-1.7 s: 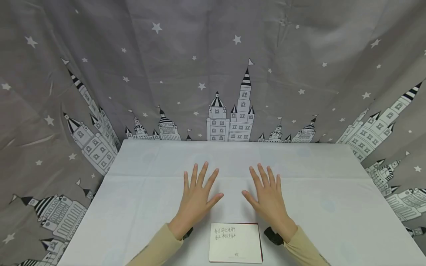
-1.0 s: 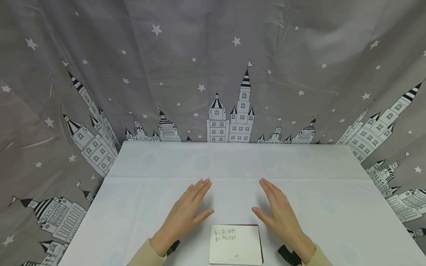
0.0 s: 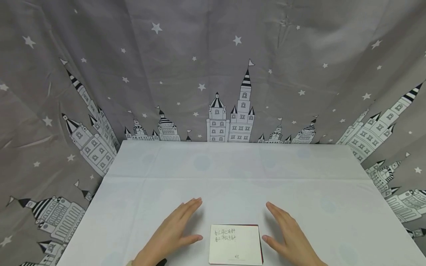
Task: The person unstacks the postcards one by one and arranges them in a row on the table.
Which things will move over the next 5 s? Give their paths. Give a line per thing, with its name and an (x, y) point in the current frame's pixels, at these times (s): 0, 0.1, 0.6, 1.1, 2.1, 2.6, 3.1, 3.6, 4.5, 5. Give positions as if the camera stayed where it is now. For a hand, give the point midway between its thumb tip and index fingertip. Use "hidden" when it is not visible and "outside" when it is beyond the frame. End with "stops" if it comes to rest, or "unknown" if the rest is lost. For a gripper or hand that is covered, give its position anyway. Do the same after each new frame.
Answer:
white postcard with handwriting: (235, 245) (235, 245) (235, 245) (235, 244) (235, 244) (235, 244) (232, 233) (225, 214) (218, 184) (214, 176)
left hand: (195, 218) (195, 222) (204, 238) (204, 240) (205, 242) (205, 241) (201, 231) (196, 213) (191, 184) (189, 176)
right hand: (257, 219) (256, 221) (248, 237) (245, 241) (245, 241) (245, 241) (242, 232) (235, 214) (226, 185) (221, 176)

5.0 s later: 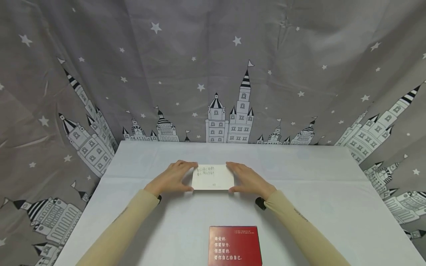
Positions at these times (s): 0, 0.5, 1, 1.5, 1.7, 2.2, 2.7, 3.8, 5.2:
white postcard with handwriting: (213, 177) (211, 170) (211, 163) stops
left hand: (188, 177) (187, 170) (187, 162) (187, 160) (187, 160) (187, 162) (187, 162) (196, 159) (198, 197)
right hand: (220, 177) (218, 170) (217, 163) stops

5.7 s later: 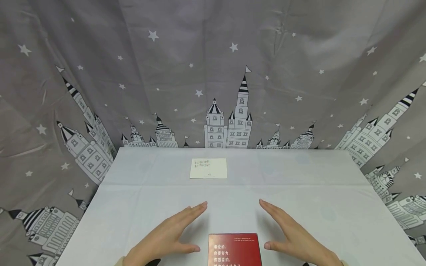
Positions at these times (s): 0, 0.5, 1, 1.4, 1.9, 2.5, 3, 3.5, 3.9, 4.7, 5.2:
red postcard with lines of small white text: (234, 252) (234, 252) (235, 252) (235, 252) (235, 253) (235, 253) (235, 254) (235, 251) (238, 241) (245, 217) (250, 201)
left hand: (196, 227) (205, 252) (211, 255) (212, 255) (211, 255) (212, 255) (211, 257) (212, 252) (210, 241) (217, 216) (225, 201)
right hand: (253, 223) (250, 246) (244, 251) (242, 251) (241, 253) (241, 253) (240, 254) (242, 252) (246, 241) (254, 218) (258, 202)

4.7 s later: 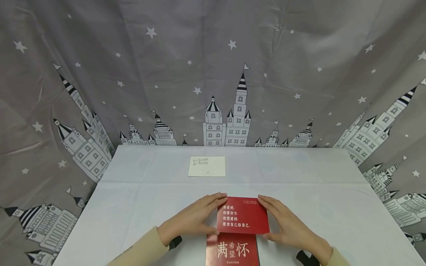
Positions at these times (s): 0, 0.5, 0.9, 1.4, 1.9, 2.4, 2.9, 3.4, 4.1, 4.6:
red postcard with lines of small white text: (243, 215) (248, 199) (249, 189) (249, 179) (247, 170) stops
left hand: (215, 214) (223, 199) (225, 188) (226, 177) (225, 168) stops
right hand: (252, 216) (256, 200) (256, 190) (254, 179) (252, 169) stops

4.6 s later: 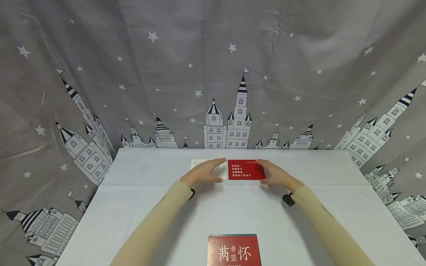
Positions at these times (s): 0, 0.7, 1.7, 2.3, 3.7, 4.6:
red postcard with large white characters: (234, 254) (234, 254) (234, 254) (233, 254) (234, 253) (245, 236)
left hand: (217, 170) (212, 184) (210, 240) (212, 255) (213, 256) (221, 236)
right hand: (251, 171) (249, 182) (247, 233) (239, 254) (238, 257) (251, 239)

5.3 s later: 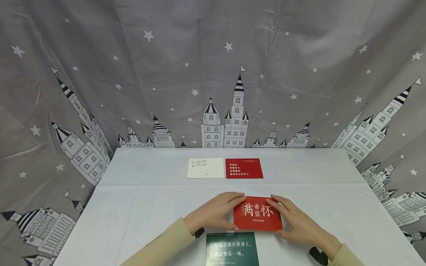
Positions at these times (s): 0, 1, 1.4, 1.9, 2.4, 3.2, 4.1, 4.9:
red postcard with large white characters: (258, 213) (275, 191) (279, 185) (281, 180) (283, 174) (280, 170) stops
left hand: (234, 212) (254, 189) (258, 183) (260, 178) (261, 172) (260, 173) (242, 167) (224, 180)
right hand: (262, 215) (279, 194) (283, 186) (284, 180) (285, 175) (283, 171) (285, 171) (274, 178)

